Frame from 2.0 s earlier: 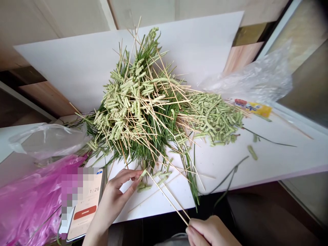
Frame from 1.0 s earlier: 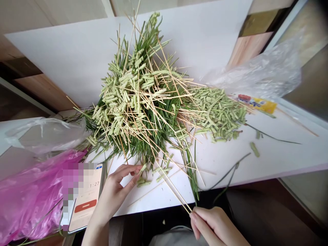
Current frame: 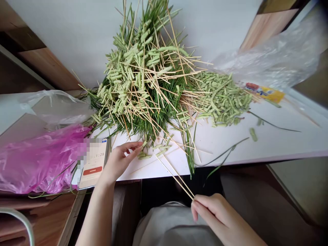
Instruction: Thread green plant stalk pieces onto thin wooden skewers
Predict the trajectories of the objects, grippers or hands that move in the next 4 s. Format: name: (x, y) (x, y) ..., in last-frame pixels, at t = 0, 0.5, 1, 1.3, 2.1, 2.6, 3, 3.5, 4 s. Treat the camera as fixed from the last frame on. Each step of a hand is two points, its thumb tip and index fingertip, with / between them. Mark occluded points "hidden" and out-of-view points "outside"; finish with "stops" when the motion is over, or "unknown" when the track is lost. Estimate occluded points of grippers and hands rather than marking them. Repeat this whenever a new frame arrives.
thin wooden skewer: (175, 178) (164, 169) (164, 168) (165, 167) (165, 167) (164, 164) (166, 164) (166, 167) (163, 170)
thin wooden skewer: (179, 176) (173, 170) (174, 170) (174, 169) (174, 169) stops
short green stalk piece: (144, 144) (145, 147) (147, 145) (148, 144) (148, 144) (149, 142) (151, 142) (150, 144) (148, 146)
left hand: (142, 148)/(143, 147) (143, 146)/(145, 146) (144, 145)/(145, 144) (144, 144)/(144, 143) (145, 145)/(144, 144) (146, 144)/(147, 143) (147, 145)/(149, 143) (146, 148)/(149, 147) (143, 150)/(146, 149)
right hand: (193, 201)/(200, 225) (179, 190)/(185, 211) (180, 188)/(185, 209) (181, 187)/(187, 209) (180, 186)/(186, 208) (179, 184)/(188, 204) (180, 184)/(188, 203) (180, 185)/(187, 205) (179, 188)/(184, 205)

